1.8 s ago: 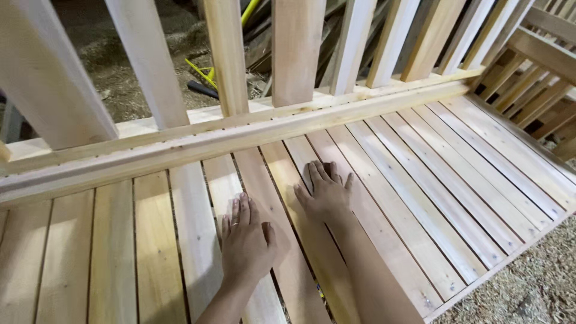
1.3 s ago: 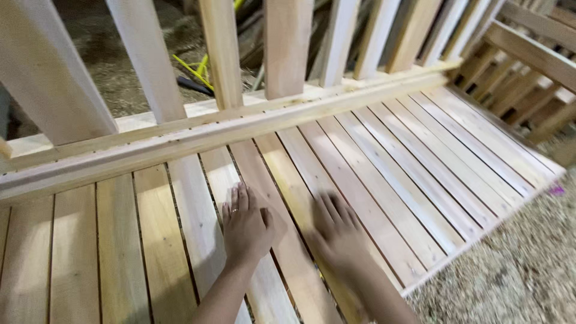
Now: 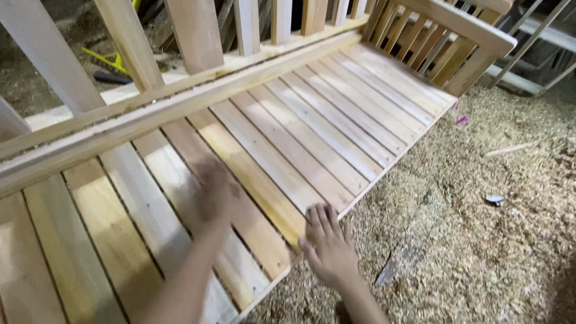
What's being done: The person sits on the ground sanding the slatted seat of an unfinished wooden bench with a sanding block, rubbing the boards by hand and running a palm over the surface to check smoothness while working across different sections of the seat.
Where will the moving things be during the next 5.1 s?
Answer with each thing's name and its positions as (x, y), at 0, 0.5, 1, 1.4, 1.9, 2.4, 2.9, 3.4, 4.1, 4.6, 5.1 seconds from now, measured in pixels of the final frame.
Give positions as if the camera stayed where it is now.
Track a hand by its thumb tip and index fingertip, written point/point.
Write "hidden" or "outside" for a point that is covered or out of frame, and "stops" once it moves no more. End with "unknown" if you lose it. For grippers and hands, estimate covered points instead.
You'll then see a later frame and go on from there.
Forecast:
small dark reddish sanding pad: (321, 216) (321, 213) (327, 219) (330, 210) (334, 200) (338, 191) (270, 135) (240, 130) (253, 143) (244, 134) (234, 121)
left hand: (235, 188)/(221, 166) (276, 195)/(271, 175) (276, 197)/(272, 176) (277, 195)/(273, 176) (272, 198)/(267, 177) (270, 197)/(266, 176) (241, 165)/(222, 147) (229, 167)/(209, 147) (235, 162)/(215, 145) (235, 161)/(215, 148) (223, 162)/(202, 148)
right hand: (300, 234)/(313, 202) (303, 230)/(312, 202) (310, 242)/(324, 212) (318, 256)/(321, 229) (305, 182)/(319, 159) (324, 213)/(331, 182) (252, 155)/(261, 126) (240, 142)/(231, 130) (252, 171)/(250, 141) (240, 159)/(238, 131) (225, 140)/(228, 116)

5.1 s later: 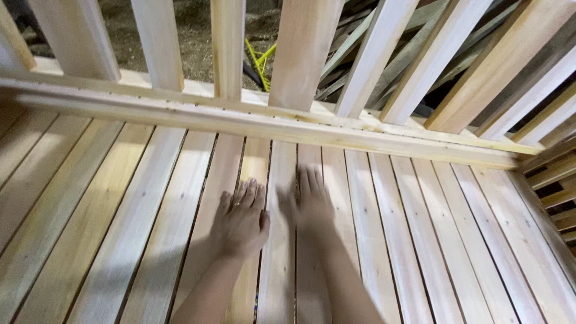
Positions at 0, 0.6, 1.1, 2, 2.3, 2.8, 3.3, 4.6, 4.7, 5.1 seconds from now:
small dark reddish sanding pad: (308, 179) (315, 180) (314, 192) (320, 267) (325, 242) (327, 320) (335, 277) outside (330, 305) (329, 321)
left hand: (264, 214)/(259, 187) (268, 214)/(263, 188) (269, 210)/(265, 185) (273, 212)/(269, 188) (282, 223)/(273, 197) (285, 224)/(279, 197) (287, 256)/(283, 227) stops
right hand: (285, 192)/(307, 170) (285, 194)/(311, 168) (283, 211)/(306, 183) (291, 294)/(314, 253) (299, 260)/(319, 228) outside/(322, 307) (309, 287)/(331, 256) outside/(327, 322) outside/(326, 286) outside/(327, 294)

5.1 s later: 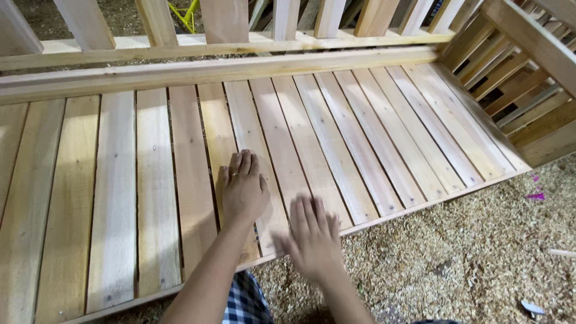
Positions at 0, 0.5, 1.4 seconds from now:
small dark reddish sanding pad: (306, 209) (329, 225) (316, 228)
right hand: (279, 229)/(299, 191) (331, 269)/(319, 224) (317, 266)/(304, 217)

